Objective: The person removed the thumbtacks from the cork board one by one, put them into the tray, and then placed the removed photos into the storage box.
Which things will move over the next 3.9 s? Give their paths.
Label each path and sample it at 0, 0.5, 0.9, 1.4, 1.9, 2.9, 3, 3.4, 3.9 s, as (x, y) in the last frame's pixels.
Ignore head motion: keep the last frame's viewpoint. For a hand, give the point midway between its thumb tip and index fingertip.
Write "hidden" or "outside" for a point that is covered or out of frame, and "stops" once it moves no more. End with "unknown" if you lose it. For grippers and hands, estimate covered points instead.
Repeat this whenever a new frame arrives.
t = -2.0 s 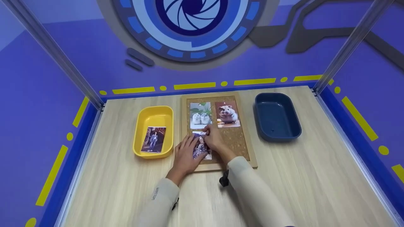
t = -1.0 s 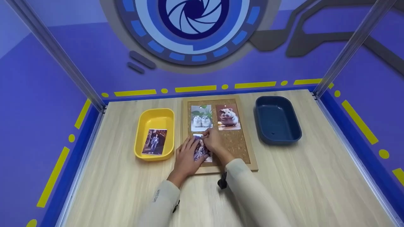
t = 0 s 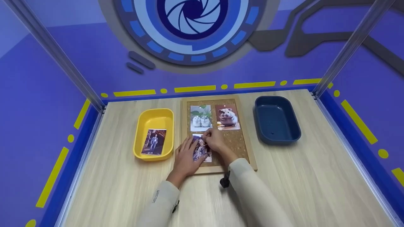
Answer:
silver thumbtack: hidden (206, 133) (216, 127) (239, 117) (263, 112) (267, 131) stops
right hand: (206, 140) (209, 136) (219, 131) (241, 121) (266, 117) (275, 131) (276, 132) (275, 130) (262, 120)

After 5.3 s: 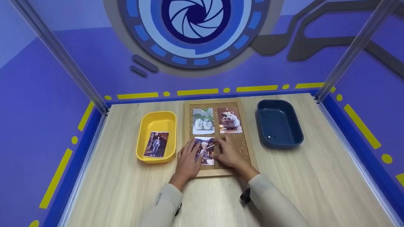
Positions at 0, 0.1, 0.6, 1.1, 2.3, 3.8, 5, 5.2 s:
left hand: (204, 150) (203, 150) (203, 155) (170, 147) (148, 147) stops

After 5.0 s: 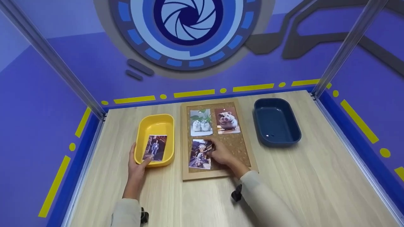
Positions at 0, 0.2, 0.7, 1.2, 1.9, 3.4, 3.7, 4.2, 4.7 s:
photo of a woman in a silver headdress: (201, 154) (201, 154) (200, 147) (177, 140) (159, 142) (155, 149) stops
left hand: (145, 151) (145, 151) (147, 151) (146, 152) (146, 152) (141, 151) (140, 152) (154, 147) (204, 140)
right hand: (208, 149) (209, 148) (209, 141) (188, 134) (167, 134) (209, 135) (230, 136) (234, 139) (237, 134)

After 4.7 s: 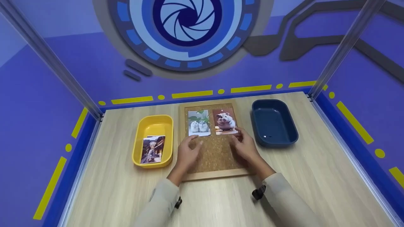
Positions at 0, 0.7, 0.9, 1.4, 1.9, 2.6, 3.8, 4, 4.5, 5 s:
left hand: (202, 141) (226, 133) (224, 130) stops
right hand: (235, 135) (232, 129) (230, 125) (228, 121) (226, 118) (224, 114) stops

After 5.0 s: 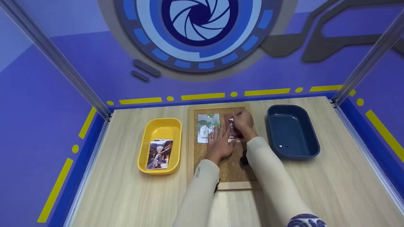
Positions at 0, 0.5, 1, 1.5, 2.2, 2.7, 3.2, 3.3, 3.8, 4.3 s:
silver thumbtack: (234, 115) (234, 118) (237, 123) (259, 129) (292, 144) (291, 147) hidden hidden hidden (289, 150)
right hand: (236, 119) (236, 120) (240, 125) (262, 132) (297, 144) (299, 148) (297, 144) (293, 139) (266, 133) (242, 133)

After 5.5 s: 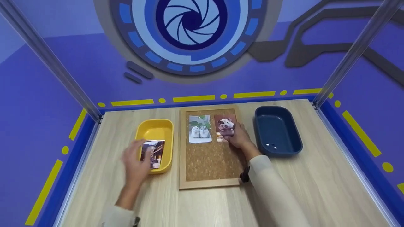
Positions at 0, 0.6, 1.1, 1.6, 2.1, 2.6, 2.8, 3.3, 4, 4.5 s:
left hand: (152, 147) (142, 158) stops

